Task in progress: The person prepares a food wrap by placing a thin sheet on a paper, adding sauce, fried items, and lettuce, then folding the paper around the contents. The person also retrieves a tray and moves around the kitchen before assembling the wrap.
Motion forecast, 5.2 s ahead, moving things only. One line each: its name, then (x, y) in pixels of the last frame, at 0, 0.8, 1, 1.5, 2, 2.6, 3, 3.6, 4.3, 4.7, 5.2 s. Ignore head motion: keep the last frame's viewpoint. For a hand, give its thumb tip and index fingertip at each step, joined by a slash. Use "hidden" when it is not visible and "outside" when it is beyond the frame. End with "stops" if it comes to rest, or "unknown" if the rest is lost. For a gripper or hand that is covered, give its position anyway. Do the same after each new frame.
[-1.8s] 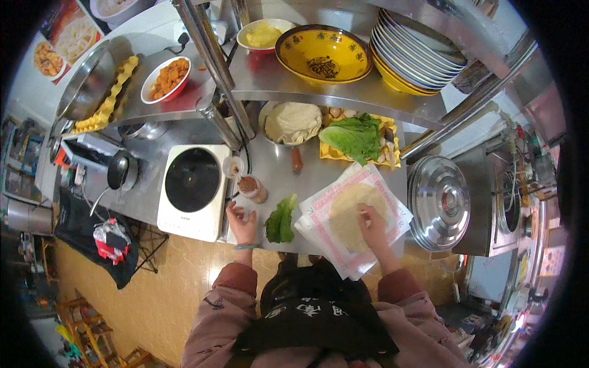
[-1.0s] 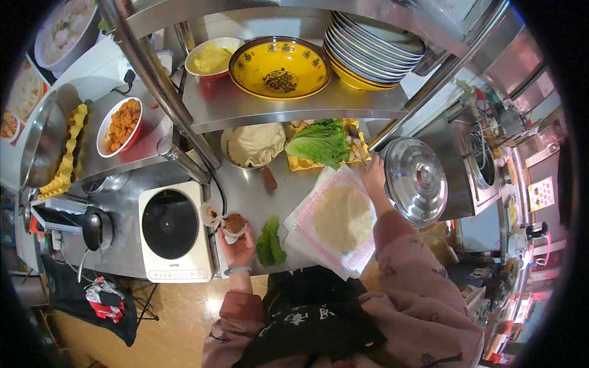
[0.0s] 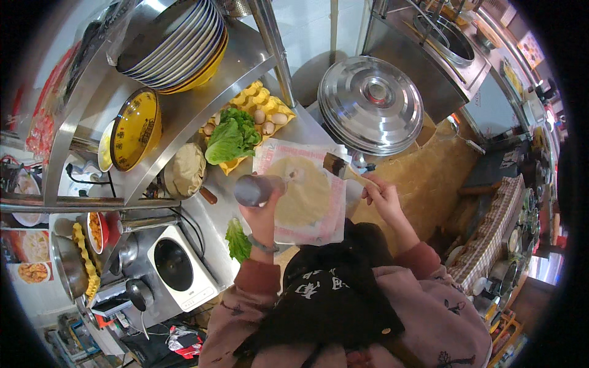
sauce squeeze bottle: (258, 190) (252, 194) (247, 199) (261, 193) (276, 197) (265, 187) (253, 192) (258, 193) (252, 194) (206, 225) (195, 221)
wooden-handled sauce brush: (348, 173) (327, 185) (333, 184) (344, 183) (352, 182) (355, 183) (351, 183) (320, 190) (321, 191) (294, 204) (285, 198)
left hand: (278, 193)/(253, 179) (265, 200)/(243, 190) (253, 198)/(234, 191) (272, 193)/(244, 182) (288, 196)/(266, 185) (272, 185)/(250, 179) (241, 190)/(238, 183) (237, 191)/(245, 185) (230, 198)/(242, 190) (202, 229)/(212, 217) (208, 232)/(219, 218)
right hand: (367, 187)/(362, 179) (320, 189)/(323, 185) (329, 185)/(332, 183) (344, 182)/(346, 182) (351, 179)/(352, 181) (356, 180)/(357, 182) (356, 178)/(356, 179) (329, 197)/(326, 192) (341, 186)/(336, 184) (313, 200)/(309, 198) (311, 185)/(310, 182)

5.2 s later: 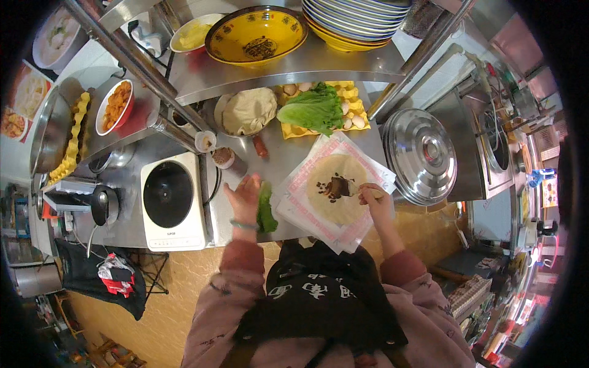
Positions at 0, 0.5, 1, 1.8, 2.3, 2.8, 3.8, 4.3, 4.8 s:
wooden-handled sauce brush: (354, 189) (366, 187) (374, 186) (342, 158) (341, 173) (329, 202) (342, 200) (373, 204) (352, 189)
left hand: (230, 180)/(246, 173) (308, 199)/(300, 189) (301, 196)/(295, 191) (314, 222)/(315, 214) (310, 224)/(312, 214) (297, 219)/(304, 206) stops
right hand: (362, 190)/(359, 188) (377, 182)/(373, 183) (381, 180)/(378, 181) (345, 155)/(344, 154) (349, 168)/(348, 167) (340, 203)/(340, 202) (359, 202)/(356, 199) (375, 199)/(375, 197) (363, 190)/(361, 187)

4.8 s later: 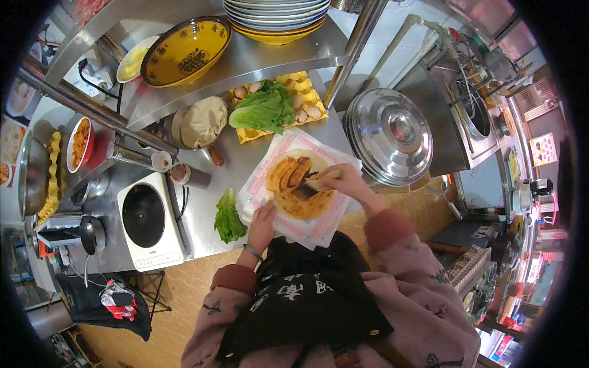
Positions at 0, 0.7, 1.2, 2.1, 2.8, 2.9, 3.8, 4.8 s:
wooden-handled sauce brush: (317, 183) (317, 160) (309, 158) (307, 211) (331, 202) (312, 193) (325, 181) (331, 157)
single lettuce leaf: (228, 218) (228, 218) (228, 218) (228, 218) (228, 218) (228, 218) (234, 207) (288, 216)
left hand: (268, 224)/(275, 208) (269, 225)/(276, 209) (269, 224)/(275, 208) (266, 221)/(269, 211) (264, 223)/(268, 212) (265, 223)/(269, 211) (226, 210)/(222, 208) (282, 210)/(283, 201)
right hand: (327, 182)/(325, 180) (321, 154)/(320, 153) (319, 157)/(319, 157) (306, 199)/(307, 198) (331, 197)/(332, 196) (324, 187)/(325, 187) (339, 183)/(337, 177) (349, 169)/(344, 160)

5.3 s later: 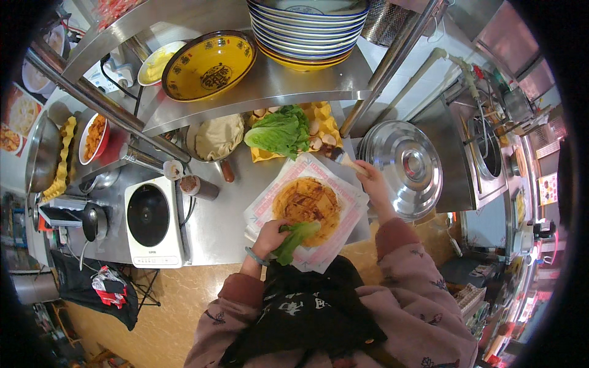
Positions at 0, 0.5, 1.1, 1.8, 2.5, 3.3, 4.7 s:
wooden-handled sauce brush: (343, 159) (338, 133) stops
single lettuce leaf: (296, 239) (302, 239) (302, 224) (305, 221) (306, 217) (304, 205) hidden
red and white bowl of fried pieces: (94, 139) (94, 139) (94, 139) (94, 139) (94, 139) (94, 139) (155, 254)
left hand: (289, 234)/(290, 224) (291, 235)/(291, 226) (299, 221)/(300, 211) (288, 215)/(299, 211) (292, 224)/(293, 219) (305, 223)/(308, 209) (160, 271)/(149, 263)
right hand: (358, 177)/(355, 165) (338, 149)/(342, 139) (318, 225)/(317, 212) (328, 226)/(326, 223) (321, 216)/(322, 214) (324, 208)/(324, 204) (121, 119)/(123, 116)

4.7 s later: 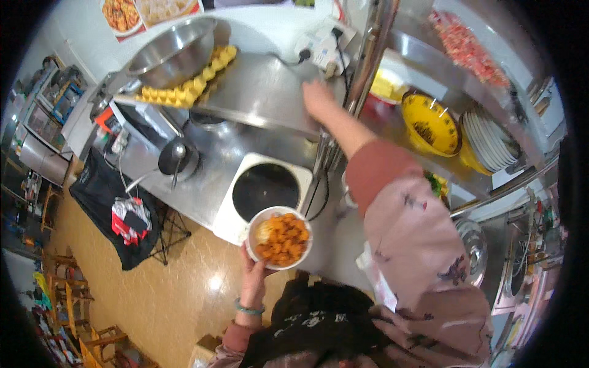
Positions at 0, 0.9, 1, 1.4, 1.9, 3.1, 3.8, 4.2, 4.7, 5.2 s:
red and white bowl of fried pieces: (279, 238) (343, 245) stops
handful of fried pieces: hidden hidden hidden (342, 247) (340, 250) (368, 255) (399, 260) (400, 262) stops
single fried piece: (311, 85) (357, 247) hidden hidden hidden hidden hidden hidden hidden hidden
left hand: (264, 256)/(247, 240) (325, 260)/(327, 243) (334, 260)/(339, 243) (334, 256)/(341, 244) (334, 263)/(341, 244) (361, 259)/(368, 245) (391, 267)/(400, 251) (397, 267)/(408, 253) (397, 270)/(405, 260) (397, 268)/(403, 259)
right hand: (309, 94)/(308, 91) (353, 256)/(357, 246) (353, 257)/(357, 246) (343, 263)/(348, 248) (338, 260)/(344, 246) (369, 262)/(373, 249) (399, 269)/(405, 252) (402, 274)/(411, 260) (404, 270)/(407, 260) (403, 269)/(405, 261)

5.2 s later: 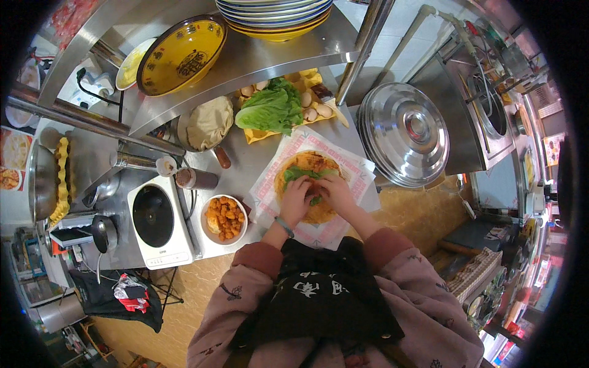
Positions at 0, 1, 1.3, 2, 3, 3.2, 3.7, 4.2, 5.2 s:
thin round flatbread wrap: (310, 188) (310, 188) (310, 188) (310, 188) (310, 188) (310, 188) (310, 188) (310, 188) (306, 173)
small handful of fried pieces: hidden hidden hidden (228, 211) (316, 177) (318, 175) (317, 175) (318, 177) hidden
left hand: (311, 196)/(311, 184) (301, 195)/(301, 187) (301, 200)/(300, 192) (231, 213)/(227, 207) (319, 181)/(317, 178) (317, 191)/(320, 174) (316, 191)/(317, 179) (312, 182)/(319, 177) (316, 187)/(316, 166)
right hand: (320, 192)/(317, 183) (333, 195)/(330, 185) (298, 194)/(294, 186) (249, 214)/(246, 212) (329, 190)/(330, 185) (328, 194)/(329, 178) (321, 193)/(321, 178) (332, 218)/(329, 213) (317, 173)/(319, 169)

